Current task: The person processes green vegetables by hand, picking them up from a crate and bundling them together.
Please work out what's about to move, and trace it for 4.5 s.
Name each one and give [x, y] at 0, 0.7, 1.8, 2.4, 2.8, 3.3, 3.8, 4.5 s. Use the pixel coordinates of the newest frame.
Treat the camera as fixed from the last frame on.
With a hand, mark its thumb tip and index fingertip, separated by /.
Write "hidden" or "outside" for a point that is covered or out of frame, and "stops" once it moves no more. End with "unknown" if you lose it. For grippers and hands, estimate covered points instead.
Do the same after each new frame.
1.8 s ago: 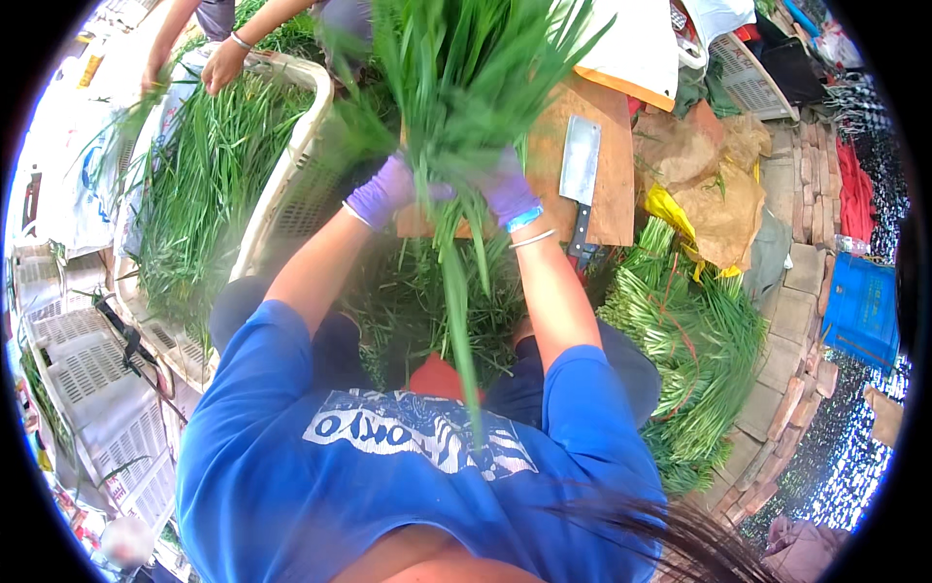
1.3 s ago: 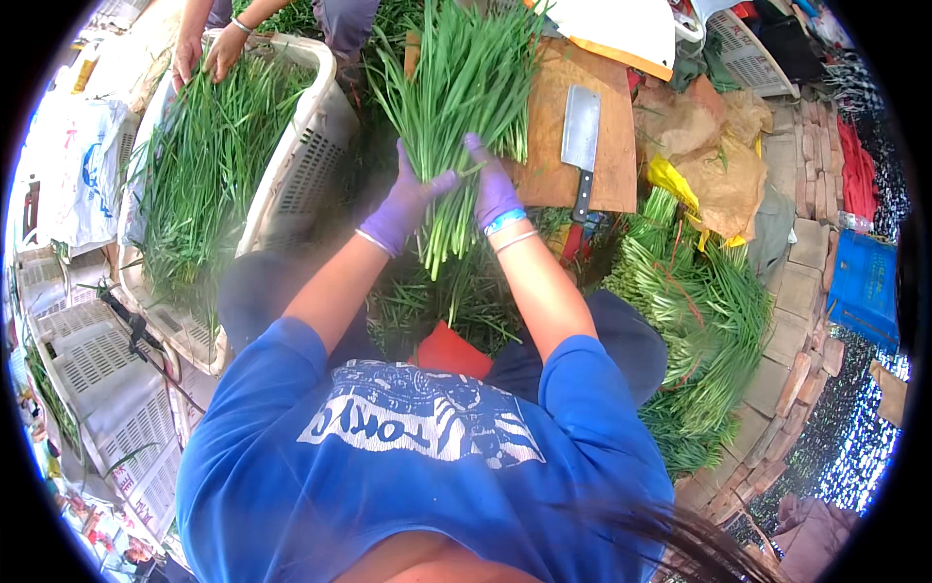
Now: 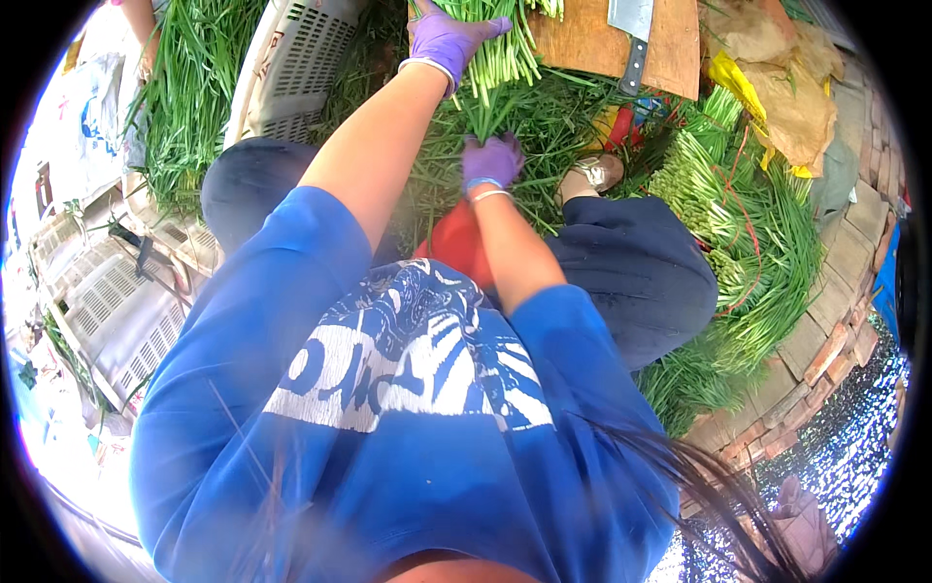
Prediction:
large bunch of green chives: [488, 36] [497, 39] [477, 4] outside outside outside outside outside
small handful of loose chive stalks: [492, 117] [519, 173] [751, 269] outside stops
medium bunch of trimmed chives: [548, 7] [548, 7] [548, 7] [548, 7] [548, 7] [548, 7] outside outside
left hand: [497, 26]/outside [503, 22]/outside [500, 27]/outside [490, 33]/outside [504, 31]/outside [502, 33]/outside [466, 43]/[405, 7] [462, 42]/[405, 7]
right hand: [462, 142]/[491, 135] [495, 159]/[486, 160] [707, 234]/[678, 207] [473, 26]/outside outside outside outside outside

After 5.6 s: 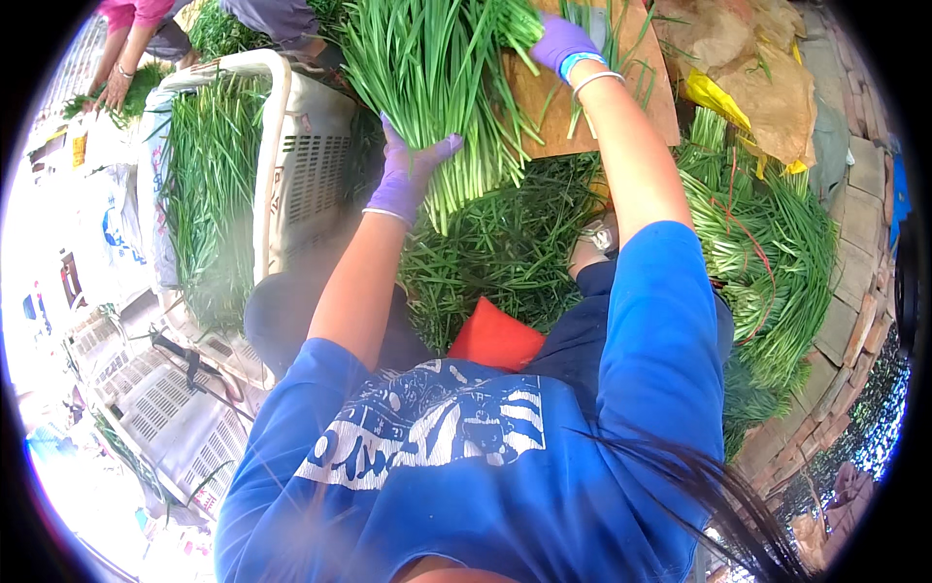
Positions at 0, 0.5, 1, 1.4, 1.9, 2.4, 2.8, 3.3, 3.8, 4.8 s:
large bunch of green chives: [433, 87] [434, 90] [437, 81] [435, 63] [416, 44] [421, 52] [429, 71] [439, 81] stops
small handful of loose chive stalks: [600, 36] [600, 36] [600, 36] [600, 36] [600, 36] [600, 36] [600, 36] [600, 36] [596, 79] [529, 17]
medium bunch of trimmed chives: [510, 23] [509, 18] outside [706, 4] [834, 281] [796, 279] stops
left hand: [453, 143]/[387, 119] [458, 144]/[387, 117] [466, 139]/[384, 113] [452, 122]/[389, 102] [415, 106]/[395, 92] [411, 114]/[406, 107] [446, 121]/[379, 106] [455, 131]/[387, 109] [461, 133]/[386, 111] [474, 133]/[388, 110]
right hand: [532, 42]/[538, 19] [522, 42]/[542, 32] outside unknown

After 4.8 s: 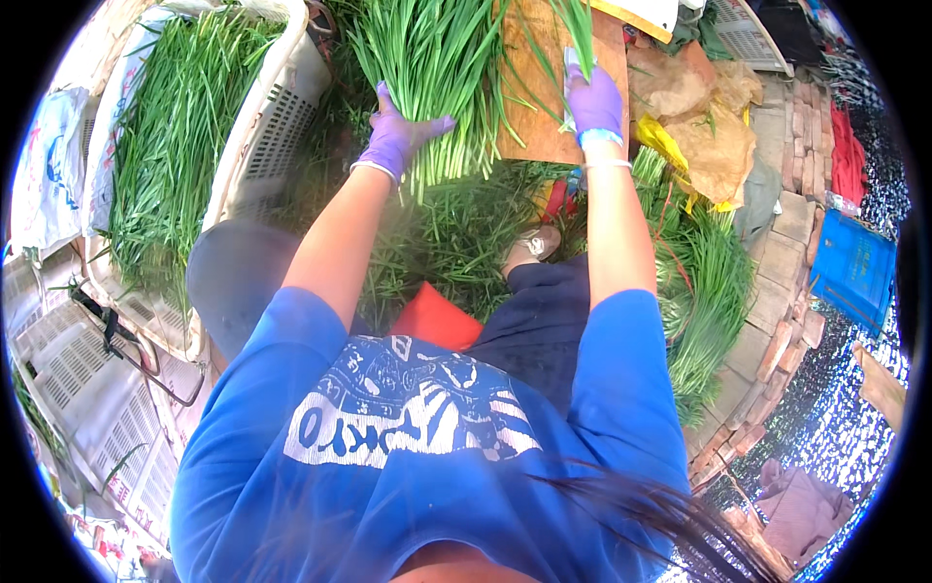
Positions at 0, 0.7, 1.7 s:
large bunch of green chives: [434, 73] [434, 70] [454, 71]
left hand: [453, 125]/[375, 87] [458, 117]/[375, 80] [486, 118]/[397, 71]
right hand: [570, 73]/[578, 80] [460, 115]/[486, 102] [498, 140]/[492, 153]

